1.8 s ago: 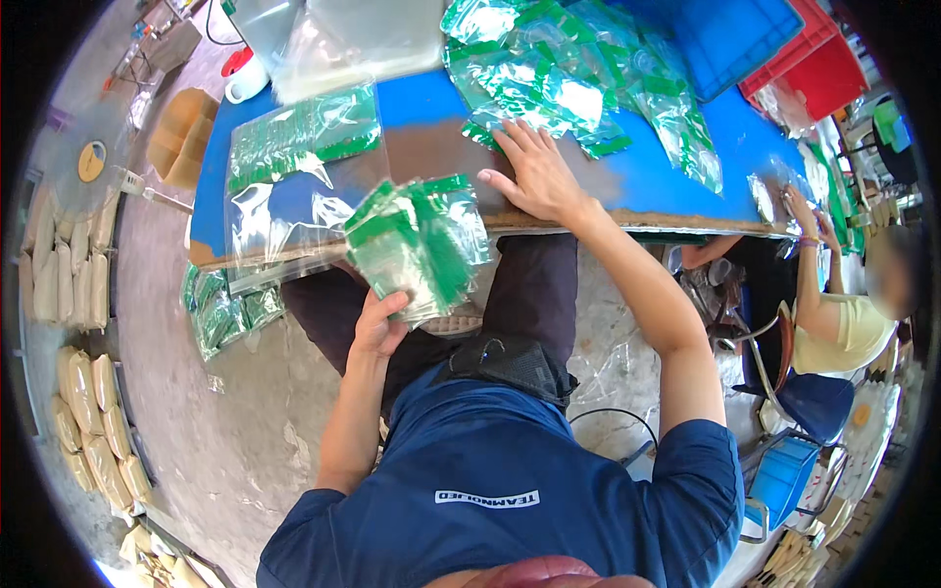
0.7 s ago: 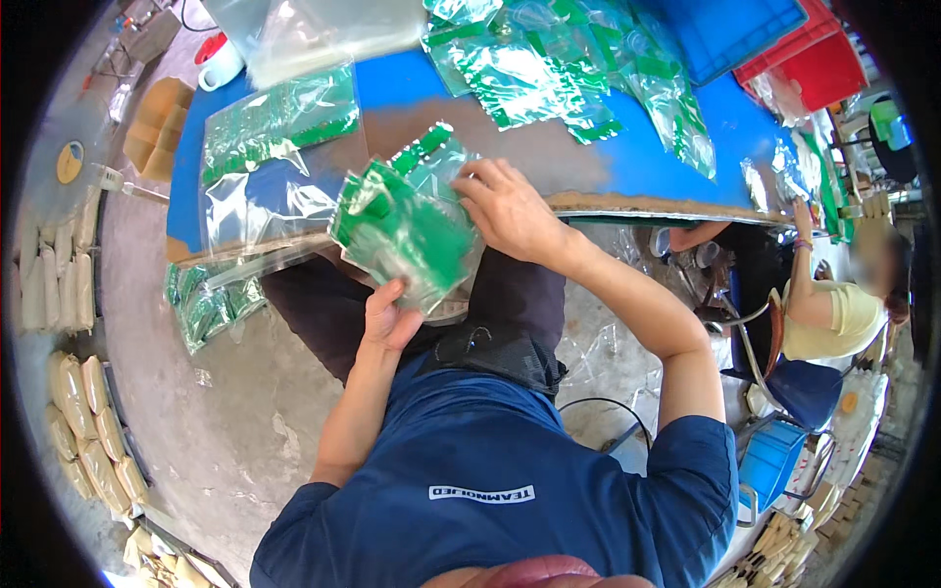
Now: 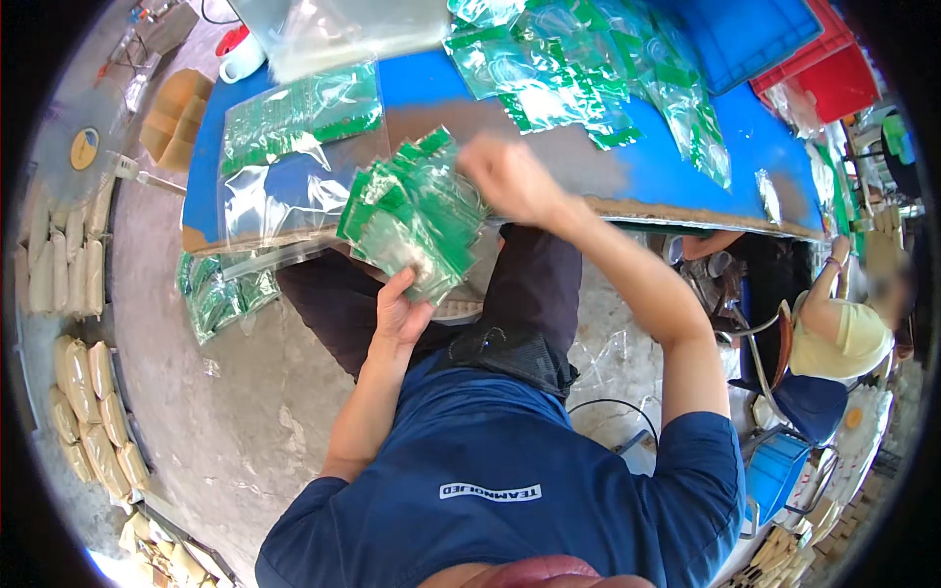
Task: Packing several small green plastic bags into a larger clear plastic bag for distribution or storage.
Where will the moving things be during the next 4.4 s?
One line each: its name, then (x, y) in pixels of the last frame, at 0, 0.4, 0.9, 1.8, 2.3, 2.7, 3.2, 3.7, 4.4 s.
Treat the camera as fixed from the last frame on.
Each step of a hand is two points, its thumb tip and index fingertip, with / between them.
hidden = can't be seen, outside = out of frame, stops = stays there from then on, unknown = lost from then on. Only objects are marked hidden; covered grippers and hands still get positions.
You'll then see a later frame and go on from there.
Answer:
stack of small green plastic bags: (412, 218) (415, 227) (406, 155) (447, 136) (426, 177) (425, 250) (436, 152) (428, 179) (447, 133)
left hand: (411, 271)/(422, 237) (400, 282)/(416, 246) (438, 231)/(425, 183) (454, 186)/(427, 109) (437, 235)/(423, 156) (402, 279)/(413, 210) (391, 184)/(430, 153) (393, 188)/(439, 154) (452, 179)/(420, 107)
right hand: (463, 170)/(466, 163) (483, 193)/(482, 164) (471, 229)/(519, 90) (461, 194)/(493, 113) (496, 207)/(488, 168) (483, 233)/(396, 281) (482, 233)/(496, 220) (585, 106)/(599, 119) (455, 194)/(484, 117)

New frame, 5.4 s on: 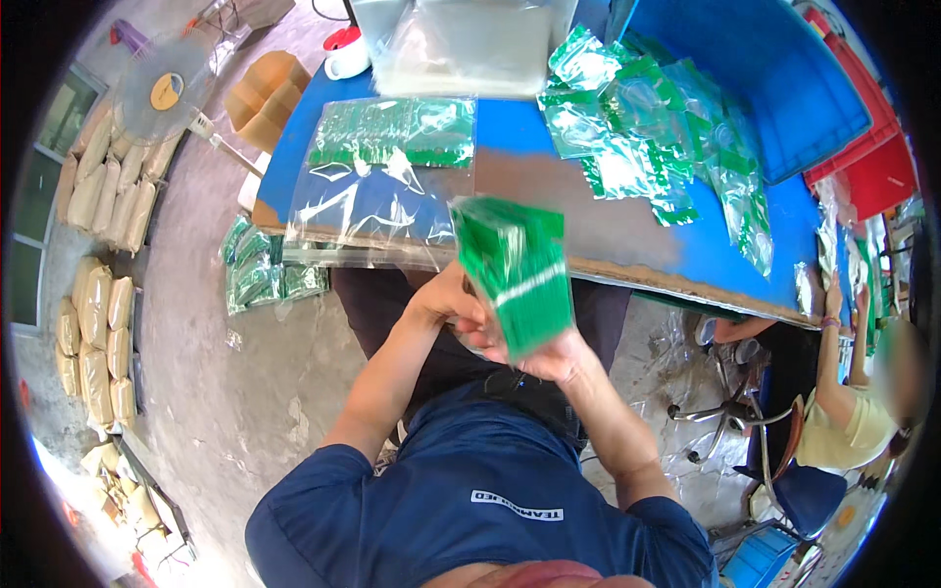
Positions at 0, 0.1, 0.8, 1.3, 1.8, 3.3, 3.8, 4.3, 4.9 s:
stack of small green plastic bags: (515, 273) (517, 281) (532, 221) (558, 178) (576, 197) (458, 170) (434, 182) hidden hidden
large clear bag holding green bags: (385, 176) (385, 176) (385, 176) (391, 179) (435, 191) (472, 201) (462, 191) (462, 200) (422, 197)
left hand: (489, 316)/(514, 243) (489, 302)/(504, 224) (443, 245)/(433, 192) (353, 238)/(353, 232) (482, 218)/(479, 214) (379, 144)/(385, 133) (378, 152)/(379, 124) (408, 181)/(415, 127) (393, 201)/(425, 160)
right hand: (546, 264)/(469, 299) (559, 275)/(498, 279) (530, 258)/(584, 188) (553, 205)/(617, 162) (592, 216)/(597, 190) (471, 159)/(515, 153) (449, 191)/(496, 156) (501, 263)/(487, 237) (562, 145)/(602, 112)

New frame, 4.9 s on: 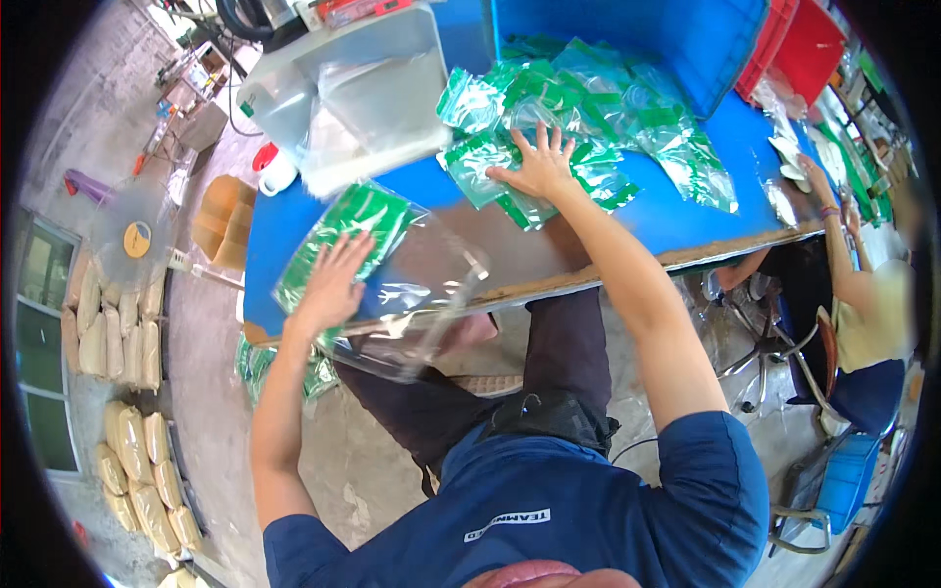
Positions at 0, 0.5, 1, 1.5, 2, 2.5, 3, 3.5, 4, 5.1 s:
large clear bag holding green bags: (379, 272) (326, 278) stops
second stack of small green plastic bags: hidden hidden (420, 314) (456, 319) (478, 299) (470, 310) (467, 312) (455, 315) (455, 305) (446, 312)
left hand: (357, 284)/(371, 238) (451, 321)/(468, 325) (422, 326)/(427, 312) (430, 334)/(453, 325) (485, 322)/(487, 307) (481, 334)/(485, 318) (474, 327)/(474, 310) (456, 338)/(454, 319) (461, 334)/(469, 316) (457, 341)/(452, 311)
right hand: (489, 175)/(516, 128) (477, 255)/(481, 219) (455, 276)/(456, 239) (509, 328)/(470, 329) (535, 296)/(527, 265) (510, 307)/(499, 289) (513, 299)/(498, 280) (480, 262)/(481, 236) (478, 264)/(469, 250) (498, 275)/(501, 265)

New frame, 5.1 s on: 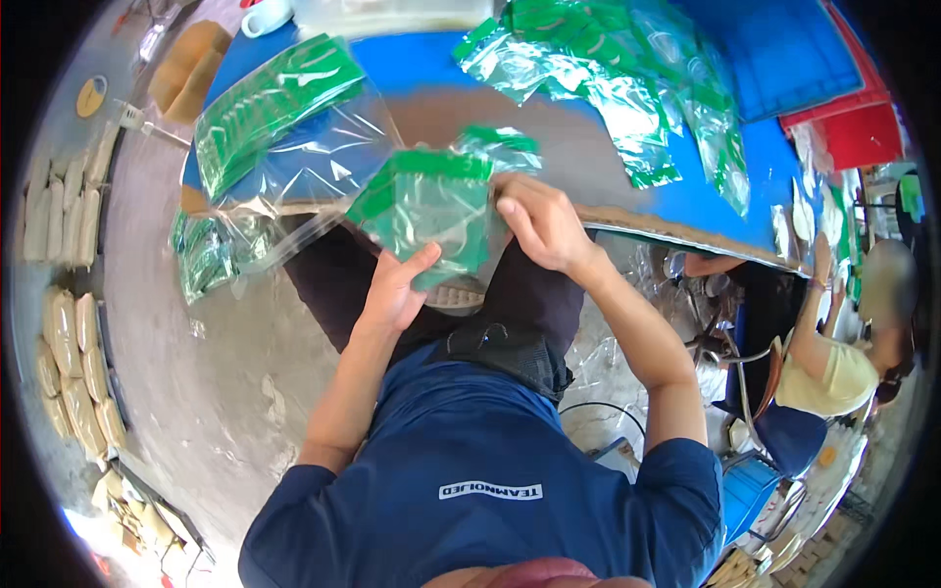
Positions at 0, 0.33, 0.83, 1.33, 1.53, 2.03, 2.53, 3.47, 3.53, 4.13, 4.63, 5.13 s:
second stack of small green plastic bags: (426, 215) (408, 223) (414, 223) (420, 225) (427, 214) (410, 220) (412, 216) (401, 222) (395, 225) (391, 229) (380, 203) (362, 192)
single small green plastic bag: hidden hidden hidden hidden hidden hidden hidden hidden hidden (486, 69) (472, 76) (472, 151)
left hand: (434, 251)/(431, 215) (414, 260)/(417, 224) (420, 258)/(424, 224) (419, 260)/(424, 227) (427, 250)/(429, 216) (408, 269)/(430, 225) (417, 262)/(426, 234) (406, 280)/(405, 235) (398, 282)/(404, 237) (395, 283)/(397, 239) (385, 264)/(388, 221) (358, 263)/(363, 203)
right hand: (501, 187)/(503, 177) (477, 134)/(485, 99) (501, 159)/(521, 119) (540, 156)/(562, 126) (505, 192)/(505, 150) (508, 193)/(511, 184) (497, 178)/(512, 149) (507, 176)/(534, 109) (508, 200)/(524, 146) (447, 145)/(484, 84) (457, 155)/(455, 151) (466, 176)/(460, 155)

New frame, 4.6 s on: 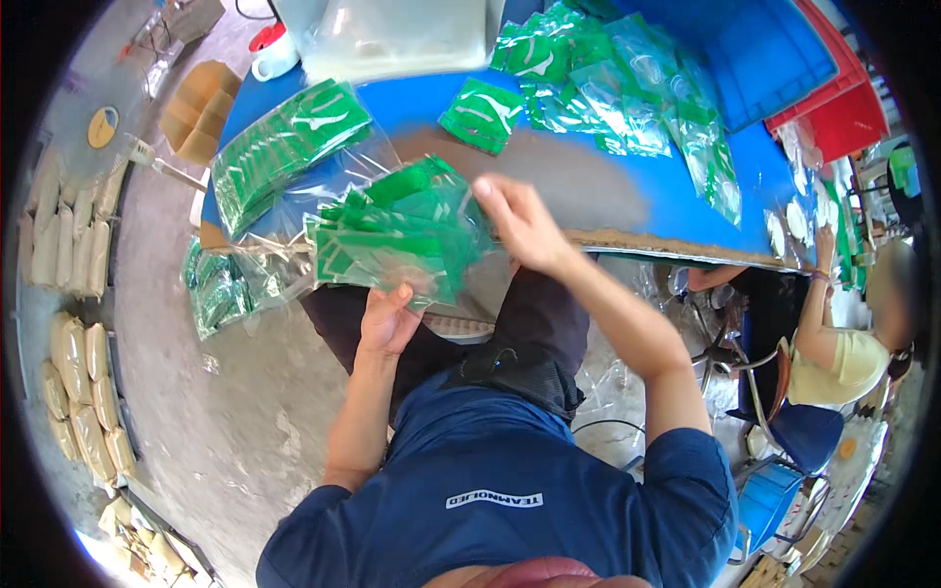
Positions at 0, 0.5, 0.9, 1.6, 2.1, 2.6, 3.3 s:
second stack of small green plastic bags: (397, 235) (381, 225) (458, 135) (480, 156) (474, 163) (507, 178) (439, 245)
single small green plastic bag: (481, 115) (484, 186) hidden hidden hidden hidden hidden
left hand: (403, 293)/(405, 253) (379, 291)/(381, 235) (452, 205)/(434, 135) (495, 200)/(454, 102) (483, 210)/(467, 146) (494, 218)/(491, 175) (425, 270)/(441, 252)
right hand: (469, 190)/(467, 185) (479, 210)/(471, 190) (486, 192)/(524, 119) (488, 212)/(518, 137) (487, 208)/(504, 150) (543, 145)/(538, 136) (549, 136)/(569, 97)

